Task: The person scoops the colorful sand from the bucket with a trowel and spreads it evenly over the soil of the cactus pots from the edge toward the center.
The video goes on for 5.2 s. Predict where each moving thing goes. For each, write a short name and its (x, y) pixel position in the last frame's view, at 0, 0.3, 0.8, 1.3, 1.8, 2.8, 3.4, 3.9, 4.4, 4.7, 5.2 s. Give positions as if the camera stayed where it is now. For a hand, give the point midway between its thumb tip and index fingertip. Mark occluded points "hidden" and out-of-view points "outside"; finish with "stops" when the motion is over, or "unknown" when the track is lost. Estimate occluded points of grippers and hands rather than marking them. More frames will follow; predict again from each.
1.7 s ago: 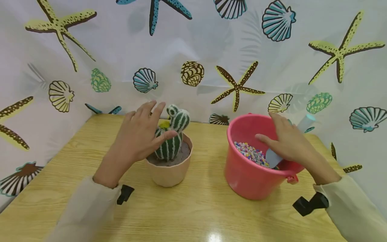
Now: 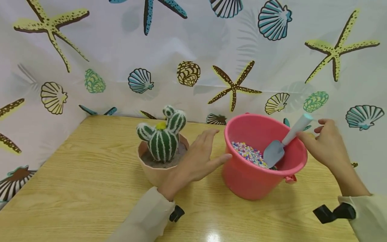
light blue trowel: (282, 145) (282, 145) (283, 145) (280, 140) (276, 139) (269, 142) (266, 144) (265, 144) (267, 135) (270, 132) (273, 127)
left hand: (212, 139) (216, 139) (220, 137) stops
right hand: (287, 126) (282, 120) (274, 122) (272, 117) (268, 119) (266, 118) (262, 121) (262, 120) (267, 116) (272, 114) (279, 111)

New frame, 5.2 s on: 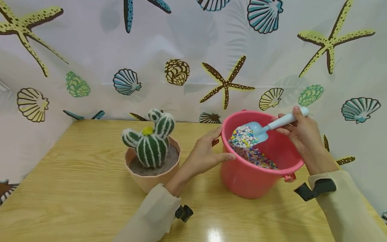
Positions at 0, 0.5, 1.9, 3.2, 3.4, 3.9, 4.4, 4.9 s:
light blue trowel: (265, 128) (268, 126) (261, 121) (232, 127) (226, 127) (219, 128) (211, 131) (207, 132)
left hand: (218, 137) (217, 138) (169, 156) (126, 150) (127, 147) (136, 151) (138, 153) (140, 154)
right hand: (272, 108) (277, 108) (275, 107) (248, 110) (242, 111) (231, 112) (221, 113) (216, 113)

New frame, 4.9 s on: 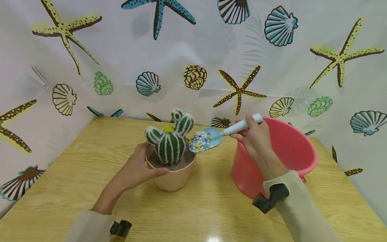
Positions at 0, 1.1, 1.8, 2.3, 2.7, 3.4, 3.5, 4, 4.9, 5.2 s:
light blue trowel: (222, 133) (220, 135) (218, 134) (219, 135) (229, 131) (243, 134) (247, 133) (265, 131) (288, 133) (290, 137)
left hand: (159, 150) (161, 152) (160, 152) (159, 153) (160, 153) (157, 166) (158, 169) (173, 170) (206, 149) (215, 146)
right hand: (231, 116) (225, 114) (221, 110) (223, 112) (238, 109) (254, 110) (257, 110) (277, 108) (296, 110) (292, 111)

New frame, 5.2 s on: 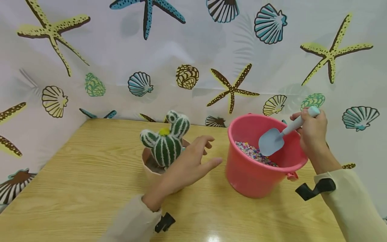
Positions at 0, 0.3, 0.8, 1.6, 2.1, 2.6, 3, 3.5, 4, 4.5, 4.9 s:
light blue trowel: (282, 134) (280, 137) (278, 142) (273, 141) (272, 141) (266, 139) (264, 136) (264, 134) (266, 135) (269, 134) (270, 132)
left hand: (206, 145) (216, 141) (224, 137) (229, 137) (229, 137) (229, 138) (230, 135) (229, 133) (228, 135) (227, 139) (227, 139)
right hand: (283, 109) (272, 111) (266, 117) (269, 117) (268, 117) (265, 117) (266, 114) (269, 112) (274, 115) (279, 118) (282, 118)

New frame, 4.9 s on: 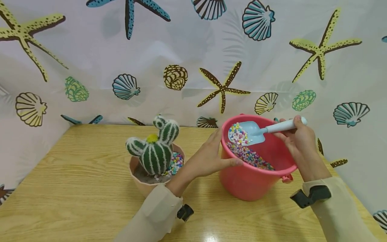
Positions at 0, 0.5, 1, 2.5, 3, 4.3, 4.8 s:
light blue trowel: (264, 130) (265, 127) (264, 128) (264, 128) (257, 128) (229, 133) (224, 134)
left hand: (220, 140) (219, 139) (217, 139) (188, 166) (173, 168) (133, 167) (128, 161)
right hand: (274, 115) (276, 115) (275, 114) (274, 112) (269, 112) (244, 114) (239, 115)

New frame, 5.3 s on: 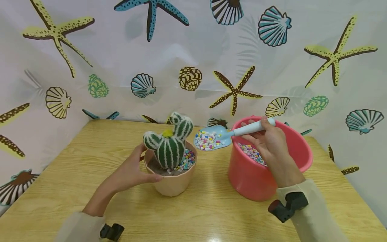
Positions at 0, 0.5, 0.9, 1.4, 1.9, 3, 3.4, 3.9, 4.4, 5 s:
light blue trowel: (231, 134) (230, 134) (229, 134) (229, 134) (228, 134) (224, 135) (222, 135) (220, 136) stops
left hand: (151, 153) (156, 156) (153, 156) (158, 155) stops
right hand: (245, 116) (243, 116) (243, 116) (243, 116) (241, 116) (234, 116) (231, 116) (229, 116) (230, 115) (227, 115)

